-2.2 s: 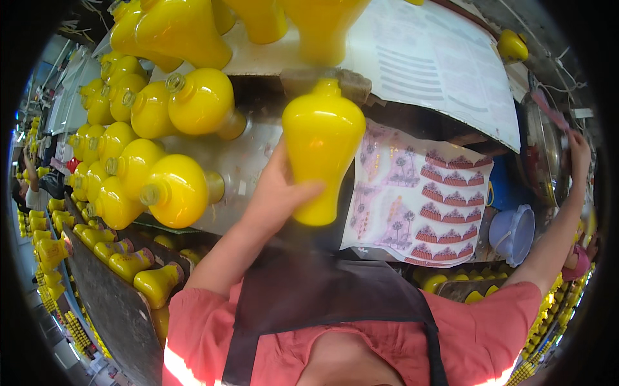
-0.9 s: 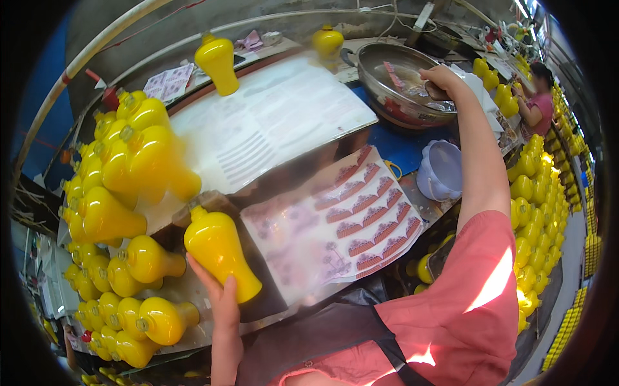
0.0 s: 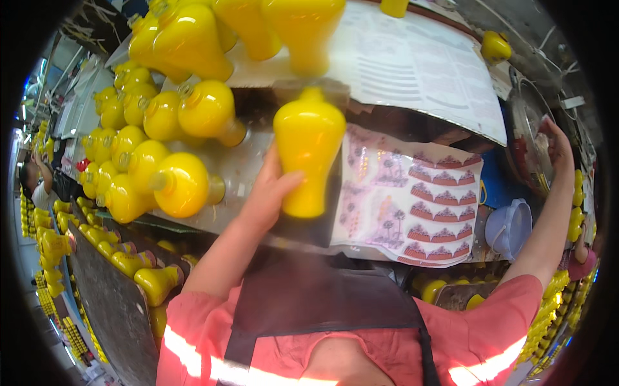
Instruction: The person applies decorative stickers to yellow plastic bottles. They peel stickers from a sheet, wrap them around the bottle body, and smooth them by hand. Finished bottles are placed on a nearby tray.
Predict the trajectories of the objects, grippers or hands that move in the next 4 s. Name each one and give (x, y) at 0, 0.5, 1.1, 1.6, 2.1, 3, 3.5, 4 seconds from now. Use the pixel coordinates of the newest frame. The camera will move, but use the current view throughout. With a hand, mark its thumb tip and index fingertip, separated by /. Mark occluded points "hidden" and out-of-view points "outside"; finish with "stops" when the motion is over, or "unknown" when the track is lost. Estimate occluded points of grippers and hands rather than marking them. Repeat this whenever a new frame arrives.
pink patterned decal strip: (544, 125) (488, 115) (318, 199) (305, 204) (296, 194) (317, 200) (313, 202) (314, 204)
flat brown squeegee: (544, 151) (525, 163) (411, 231) (386, 236) (387, 231) (346, 235) (344, 242) (340, 243)
left hand: (300, 175)/(288, 133) (308, 169)/(283, 126) (310, 185)/(319, 185) (282, 200)/(277, 186) (268, 192)/(269, 165) (304, 194)/(290, 154) (298, 196)/(288, 155) (305, 201)/(289, 157)
right hand: (546, 119)/(542, 125) (501, 119)/(498, 123) (330, 205)/(326, 202) (331, 212)/(337, 206) (343, 204)/(352, 203) (327, 186)/(355, 143) (327, 195)/(349, 159) (319, 201)/(348, 159)

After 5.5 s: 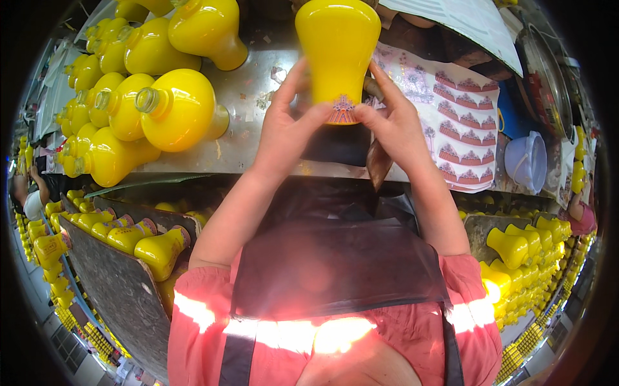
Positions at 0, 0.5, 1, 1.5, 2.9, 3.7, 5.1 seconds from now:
pink patterned decal strip: (341, 111) (347, 110) (343, 110) (345, 108) (344, 106) (350, 98) (339, 105)
flat brown squeegee: (378, 161) (370, 89) (347, 86) (378, 88) (357, 156) (367, 158) (383, 149)
left hand: (329, 106)/(309, 60) (326, 108)/(309, 61) (315, 108)/(303, 61) (329, 142)/(316, 101) (334, 145)/(315, 99) (338, 123)/(327, 94) (339, 113)/(335, 60)
right hand: (363, 100)/(373, 67) (368, 99)/(364, 79) (356, 102)/(346, 82) (368, 92)/(373, 67) (339, 113)/(377, 52) (347, 108)/(381, 53) (363, 103)/(376, 77)

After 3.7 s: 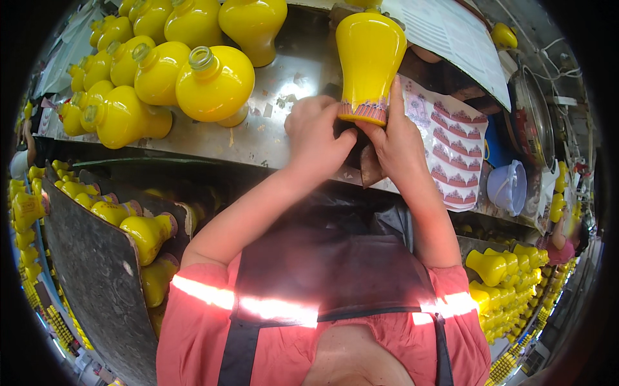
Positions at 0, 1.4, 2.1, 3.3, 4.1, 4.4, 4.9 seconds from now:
pink patterned decal strip: (364, 111) (353, 116) (353, 116) (349, 115) (353, 118) stops
flat brown squeegee: (371, 165) (384, 160) (383, 164) (382, 167) (372, 165) (383, 164) (374, 165)
left hand: (350, 131)/(344, 104) (351, 123)/(360, 75) (343, 123)/(342, 81) (342, 122)/(341, 68) (345, 105)/(334, 59) (341, 102)/(330, 61) (345, 106)/(335, 62)
right hand: (360, 119)/(396, 77) (373, 117)/(386, 97) (372, 120)/(379, 113) (369, 116)/(368, 101) (361, 111)/(365, 92) stops

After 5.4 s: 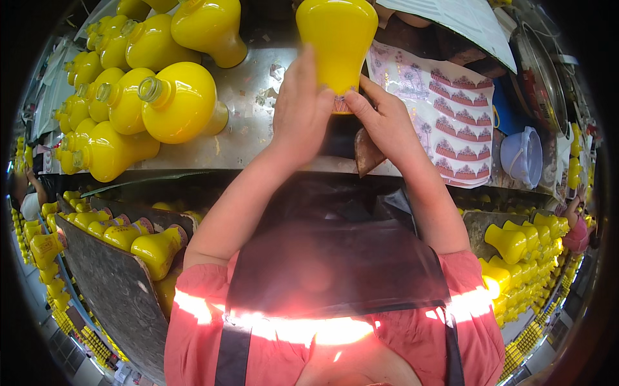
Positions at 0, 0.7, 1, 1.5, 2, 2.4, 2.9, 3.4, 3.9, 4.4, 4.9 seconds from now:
pink patterned decal strip: (340, 103) (337, 100) (335, 100) (333, 101) (333, 102) (321, 100) (335, 102) (332, 100) (323, 102) (339, 105) (333, 105)
flat brown squeegee: (368, 152) (384, 97) (365, 80) (338, 82) (374, 96) (352, 100) (379, 111) (370, 118) (354, 126) (348, 91) (351, 113)
left hand: (328, 94)/(308, 45) (338, 110)/(306, 46) (341, 111)/(307, 51) (342, 113)/(310, 56) (341, 108)/(308, 53) (335, 113)/(305, 54) (331, 113)/(324, 58) (336, 105)/(328, 56) (328, 103)/(325, 56) (334, 105)/(307, 46) (337, 108)/(339, 56)
right hand: (348, 93)/(346, 74) (399, 65)/(388, 67) (366, 84)/(362, 68) (347, 95)/(335, 78) (373, 98)/(384, 75) (356, 94)/(367, 69) (375, 104)/(380, 88) (372, 111)/(378, 92) (368, 118)/(374, 100) (358, 91)/(359, 64) (355, 105)/(365, 89)

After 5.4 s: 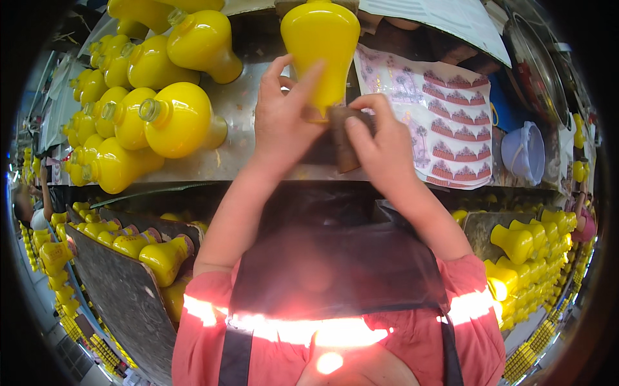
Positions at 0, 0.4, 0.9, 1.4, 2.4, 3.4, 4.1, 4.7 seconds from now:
flat brown squeegee: (348, 135) (351, 133) (361, 132) (323, 109) (348, 86) (313, 150) (341, 136) (361, 134)
left hand: (320, 112)/(315, 61) (317, 113)/(317, 67) (324, 120)/(318, 67) (332, 115)/(312, 64) (324, 117)/(297, 64) (317, 121)/(307, 78) (320, 118)/(314, 62) (325, 117)/(308, 59)
right hand: (354, 121)/(358, 109) (353, 118)/(356, 107) (359, 113)/(364, 102) (340, 105)/(332, 87) (356, 81)/(357, 57) (326, 135)/(310, 124) (350, 120)/(355, 108) (362, 112)/(366, 103)

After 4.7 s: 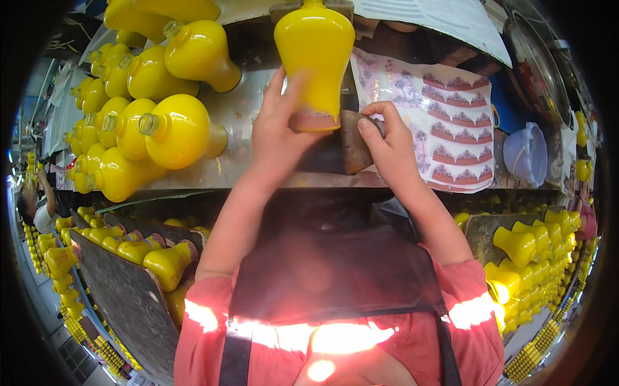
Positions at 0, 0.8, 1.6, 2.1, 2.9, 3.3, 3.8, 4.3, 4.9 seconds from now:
yellow vase-shaped bottle: (314, 62) (306, 60) (312, 59) (300, 60) (303, 60) (306, 59) (321, 67) stops
pink patterned decal strip: (314, 120) (299, 110) (293, 115) (292, 111) (294, 109) (300, 111) (327, 121) (312, 127) (325, 120)
flat brown squeegee: (359, 141) (350, 88) (318, 108) (349, 71) (328, 91) (314, 150) (337, 144) (332, 121) (288, 156)
left hand: (323, 124)/(304, 67) (310, 120)/(271, 65) (322, 127)/(279, 68) (296, 120)/(293, 77) (298, 116)/(298, 82) (319, 119)/(299, 75) (322, 128)/(294, 83) (326, 126)/(298, 73) (314, 59)/(283, 28)
right hand: (360, 119)/(364, 110) (342, 80)/(342, 61) (326, 94)/(317, 77) (342, 65)/(346, 44) (335, 103)/(345, 84) (338, 135)/(331, 126) (352, 147)/(354, 139) (337, 114)/(338, 95) (315, 162)/(304, 152)

